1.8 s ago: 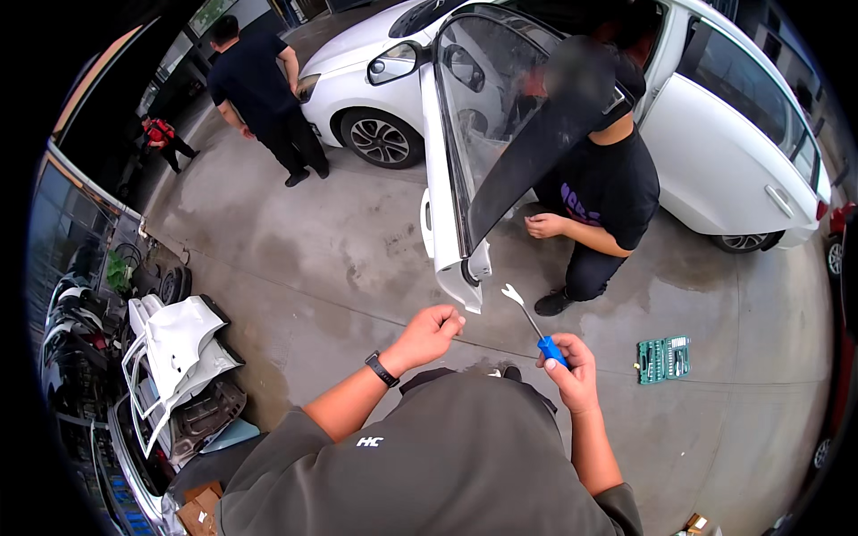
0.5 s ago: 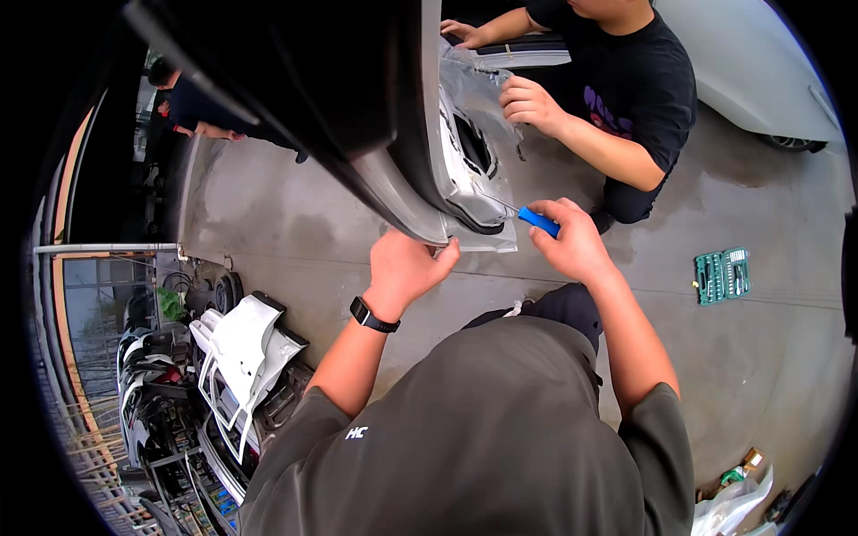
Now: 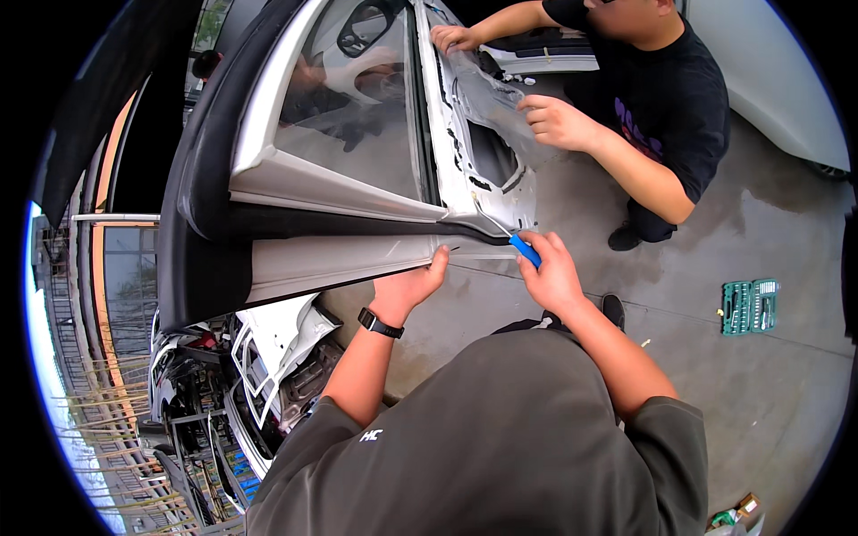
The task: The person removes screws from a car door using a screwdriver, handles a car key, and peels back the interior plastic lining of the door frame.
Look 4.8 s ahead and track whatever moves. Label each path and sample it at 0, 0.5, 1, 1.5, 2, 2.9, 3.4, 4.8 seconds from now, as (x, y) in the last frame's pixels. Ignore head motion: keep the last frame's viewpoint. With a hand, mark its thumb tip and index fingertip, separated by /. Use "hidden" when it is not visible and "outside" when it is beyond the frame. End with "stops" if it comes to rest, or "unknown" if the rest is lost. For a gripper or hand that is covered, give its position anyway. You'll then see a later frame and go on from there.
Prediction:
right hand: (525, 259)/(525, 238) (520, 259)/(520, 235) (512, 258)/(513, 237) (517, 251)/(517, 236) (521, 250)/(522, 230) (523, 255)/(523, 234) (521, 256)/(522, 235) (509, 246)/(512, 230)

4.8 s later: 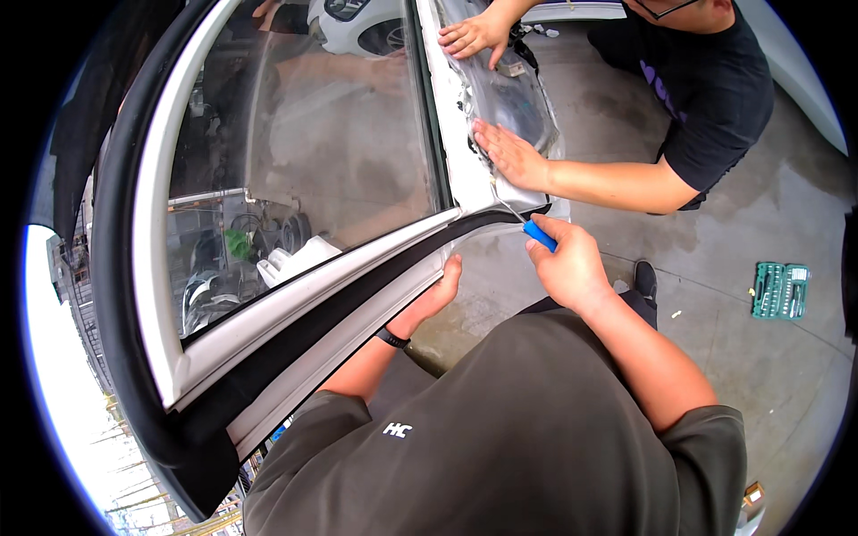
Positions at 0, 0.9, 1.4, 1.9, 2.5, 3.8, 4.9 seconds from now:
blue-handled forked pry tool: (527, 225) (527, 230) (530, 230) (509, 227) (511, 215) (526, 234) (531, 253)
right hand: (534, 243)/(538, 220) (529, 246)/(527, 230) (532, 246)/(527, 231) (511, 236)/(506, 234) (518, 212)/(515, 218) (530, 245)/(531, 219) (518, 212)/(517, 179)

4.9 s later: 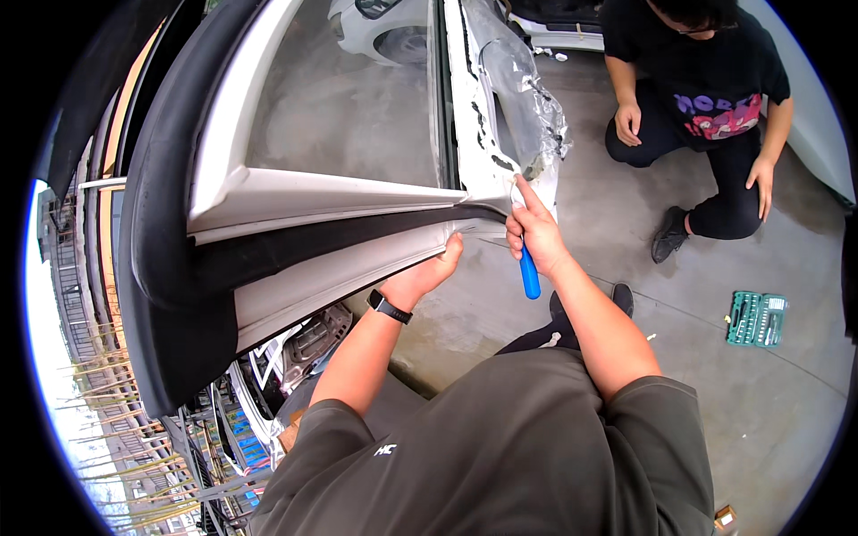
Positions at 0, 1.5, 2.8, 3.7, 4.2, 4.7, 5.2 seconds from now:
blue-handled forked pry tool: (523, 248) (659, 337) (635, 294) (621, 297) (624, 282) (586, 239) (552, 211)
bunch of small screws and black cap: hidden hidden (583, 279) (599, 303) (569, 298) hidden hidden
left hand: (461, 239)/(452, 226) (571, 242)/(573, 262) (583, 279)/(606, 252) (597, 302)/(630, 275) (573, 274)/(581, 285) (443, 261)/(424, 273) (445, 245)/(439, 222)
right hand: (515, 208)/(517, 179) (654, 294)/(640, 269) (615, 307)/(623, 298) (617, 307)/(615, 279) (614, 305)/(619, 275) (588, 252)/(595, 242) (556, 221)/(558, 212)

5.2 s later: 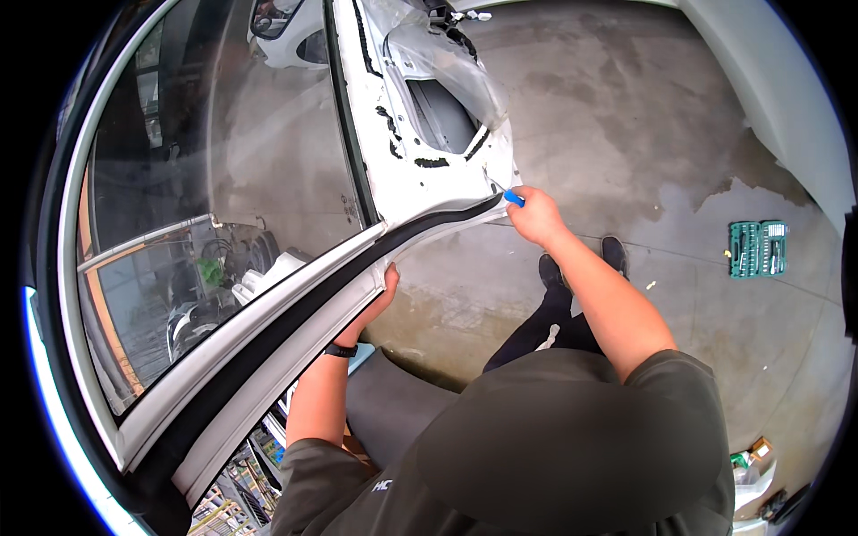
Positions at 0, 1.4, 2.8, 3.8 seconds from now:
right hand: (513, 205)/(515, 193) (508, 198)/(509, 194) (500, 207)/(498, 202) (497, 207)/(504, 193)

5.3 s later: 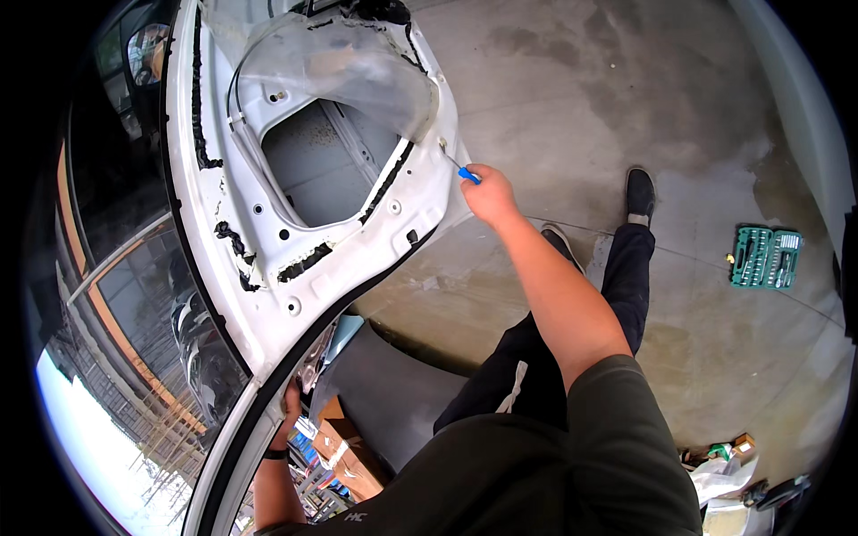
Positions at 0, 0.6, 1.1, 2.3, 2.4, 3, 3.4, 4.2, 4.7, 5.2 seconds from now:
blue-handled forked pry tool: (461, 170) (461, 178) (461, 182) (456, 176) (462, 173) (472, 173) (464, 175) (467, 176) (476, 174) (579, 222)
left hand: (289, 390)/(278, 367) (279, 389)/(275, 371) (277, 388)/(285, 372) (280, 383)/(284, 367) (279, 379)/(285, 367) (277, 386)/(284, 377) (280, 381)/(285, 369) (267, 377)/(288, 368) (293, 380)/(280, 361) (306, 373)/(290, 355)
right hand: (465, 181)/(468, 170) (464, 187)/(466, 178) (464, 194)/(470, 182) (454, 181)/(461, 171) (458, 181)/(465, 169) (472, 181)/(475, 170) (464, 186)/(467, 172) (465, 183)/(468, 175) (473, 183)/(483, 172) (573, 234)/(583, 231)

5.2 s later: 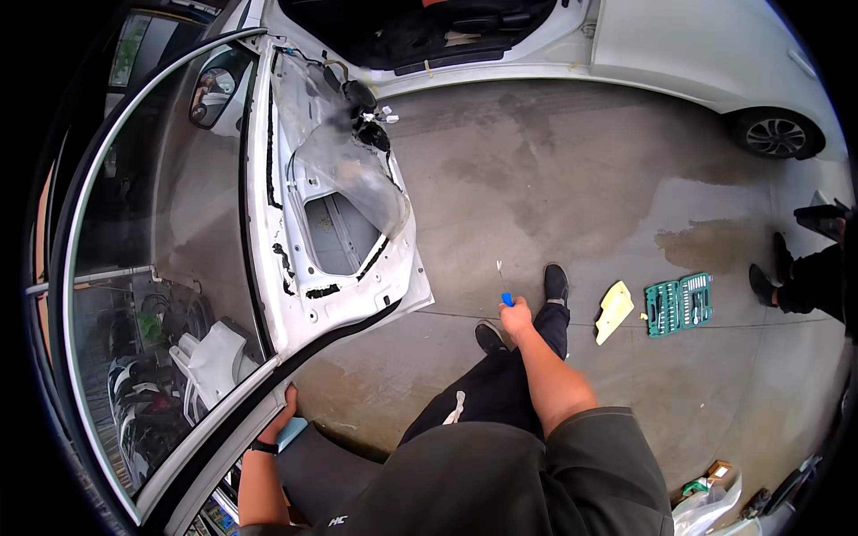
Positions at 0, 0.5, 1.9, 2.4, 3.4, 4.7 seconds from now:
blue-handled forked pry tool: (507, 295) (578, 292) (625, 307) (619, 303) (613, 299) (610, 306)
bunch of small screws and black cap: hidden hidden (431, 275) (438, 261) (456, 259) (524, 239)
left hand: (292, 386)/(280, 369) (329, 384)/(330, 395) (437, 268)/(445, 243) (439, 266)/(454, 217) (455, 273)/(474, 214) (510, 276)/(531, 222)
right hand: (503, 303)/(511, 302) (575, 307)/(583, 305) (620, 321)/(631, 315) (613, 314)/(620, 314) (609, 313)/(616, 311) (606, 318)/(611, 317)

